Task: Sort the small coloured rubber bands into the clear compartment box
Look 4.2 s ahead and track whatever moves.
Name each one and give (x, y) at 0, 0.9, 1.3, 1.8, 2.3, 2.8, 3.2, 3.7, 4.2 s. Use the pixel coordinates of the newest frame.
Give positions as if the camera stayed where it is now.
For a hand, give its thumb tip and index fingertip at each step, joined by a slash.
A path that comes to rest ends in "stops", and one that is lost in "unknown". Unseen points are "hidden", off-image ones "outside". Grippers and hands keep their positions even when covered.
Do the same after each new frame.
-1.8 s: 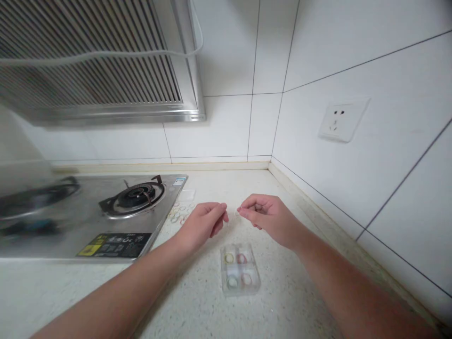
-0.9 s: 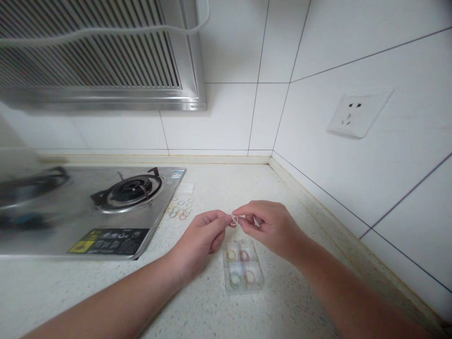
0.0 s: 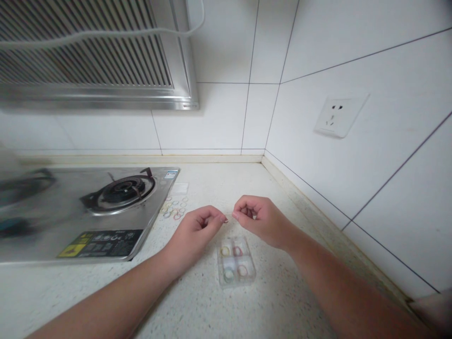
pale pink rubber band: (230, 218) (232, 221) (240, 245) (241, 271) hidden hidden hidden hidden hidden
left hand: (226, 216)/(224, 227) (227, 219)/(227, 229) (220, 210)/(223, 223) (221, 217)/(226, 231) (220, 216)/(225, 230) (206, 202)/(209, 212) (178, 185)/(178, 189) (173, 204)/(176, 205) (173, 203)/(172, 206)
right hand: (232, 214)/(236, 220) (232, 217)/(236, 223) (242, 245)/(247, 250) (246, 269)/(250, 273) (240, 261)/(248, 263) (241, 225)/(243, 230) (245, 223)/(247, 228) (246, 225)/(247, 230) (247, 227)/(247, 231)

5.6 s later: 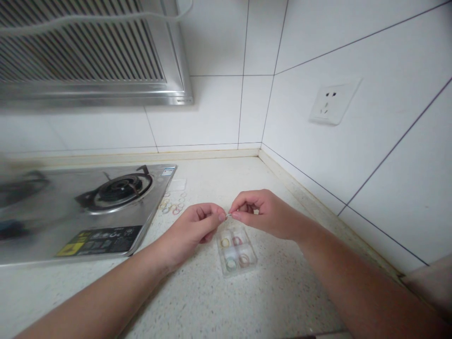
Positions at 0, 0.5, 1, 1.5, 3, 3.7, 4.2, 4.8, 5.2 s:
left hand: (229, 212)/(225, 226) (231, 217)/(226, 228) (228, 214)/(225, 223) (229, 217)/(222, 223) (226, 208)/(231, 238) (230, 216)/(229, 230) (230, 217)/(230, 229) (229, 217)/(229, 229) (221, 204)/(233, 223)
right hand: (232, 216)/(231, 218) (234, 210)/(237, 214) (231, 216)/(235, 220) (232, 216)/(235, 221) (234, 218)/(237, 218) (234, 219)/(237, 222) (232, 221)/(236, 224) (234, 221)/(238, 224) (234, 219)/(239, 222)

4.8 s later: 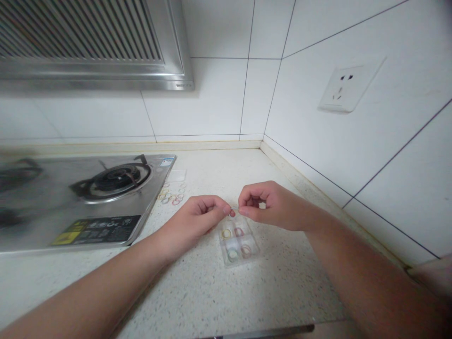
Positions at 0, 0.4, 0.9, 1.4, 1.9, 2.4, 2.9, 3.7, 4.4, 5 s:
left hand: (233, 207)/(232, 220) (224, 194)/(236, 214) (224, 195)/(237, 217) (232, 207)/(237, 230) (235, 213)/(234, 232) (233, 213)/(230, 226) (230, 211)/(230, 223) (230, 208)/(230, 219) stops
right hand: (238, 212)/(242, 215) (238, 209)/(243, 213) (238, 208)/(243, 212) (238, 212)/(242, 212) (239, 215)/(241, 214) (239, 213)/(237, 211) (239, 218)/(230, 209) (238, 214)/(235, 208) (238, 212)/(235, 203) (237, 217)/(230, 204)

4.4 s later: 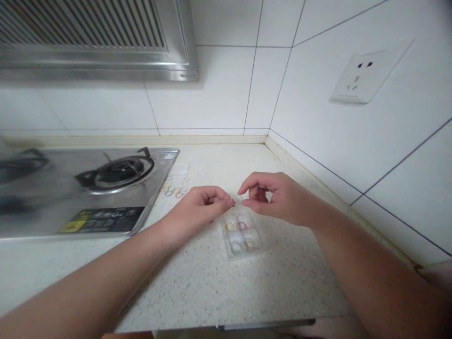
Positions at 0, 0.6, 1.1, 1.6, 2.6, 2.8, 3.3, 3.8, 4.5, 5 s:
pale green rubber band: (237, 200) (234, 200) (236, 199) (238, 201) (239, 201) (239, 202) (240, 202) (240, 224) (237, 247) hidden
left hand: (235, 202)/(233, 210) (237, 200)/(233, 212) (238, 201)/(236, 212) (237, 199)/(235, 212) (236, 200)/(234, 211) (236, 200)/(234, 210) (237, 199)/(237, 213) (240, 218)/(235, 226) (229, 247)/(221, 255) (222, 207)/(220, 212)
right hand: (243, 205)/(240, 196) (242, 210)/(235, 197) (243, 206)/(239, 199) (241, 212)/(239, 199) (243, 204)/(242, 200) (242, 204)/(243, 205) (245, 203)/(245, 201) (244, 201)/(244, 198) (245, 198)/(245, 202) (245, 198)/(245, 202)

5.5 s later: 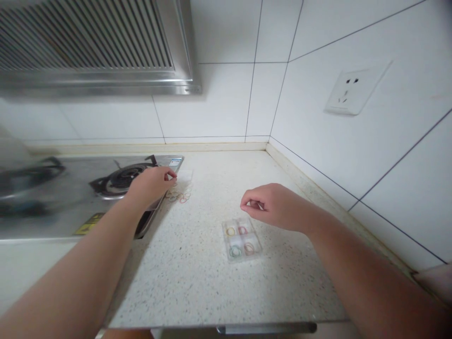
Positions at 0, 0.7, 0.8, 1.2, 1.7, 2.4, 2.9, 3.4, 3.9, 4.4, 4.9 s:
pinkish white rubber band: hidden hidden hidden hidden hidden hidden hidden (215, 197) (235, 204) stops
left hand: (175, 179)/(174, 179) (175, 186)/(172, 187) (175, 184)/(173, 186) (179, 182)/(176, 185) (180, 183)/(178, 185) (181, 187)/(179, 189) (181, 185)/(178, 188) (216, 192)/(216, 198) (234, 204)/(233, 205) (237, 206)/(235, 210) (235, 201)/(233, 208)
right hand: (246, 208)/(246, 211) (246, 209)/(245, 212) (246, 208)/(245, 212) (246, 208)/(246, 212) (246, 208)/(246, 212) (245, 210)/(246, 213) (245, 207)/(246, 210) (242, 207)/(242, 209) (237, 206)/(238, 211) (239, 203)/(241, 208) (237, 209)/(240, 212)

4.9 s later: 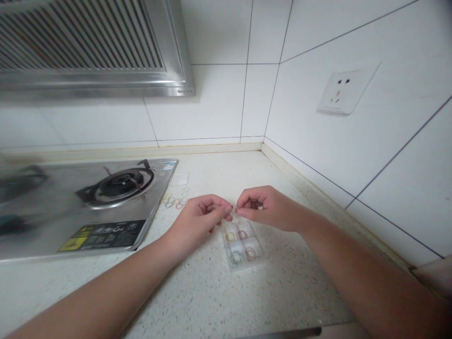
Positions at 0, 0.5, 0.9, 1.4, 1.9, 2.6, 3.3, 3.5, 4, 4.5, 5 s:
left hand: (234, 206)/(232, 212) (234, 207)/(229, 216) (234, 210)/(229, 216) (236, 208)/(232, 218) (236, 206)/(239, 227) (237, 212)/(232, 231) (236, 209)/(230, 232) (236, 210)/(232, 226) (236, 211)/(233, 223) (235, 209)/(231, 217) (235, 215)/(237, 216)
right hand: (236, 213)/(239, 216) (239, 208)/(242, 211) (242, 211)/(245, 213) (238, 209)/(241, 213) (239, 212)/(242, 211) (241, 207)/(240, 209) (240, 222)/(236, 212) (240, 221)/(237, 210) (239, 208)/(239, 209) stops

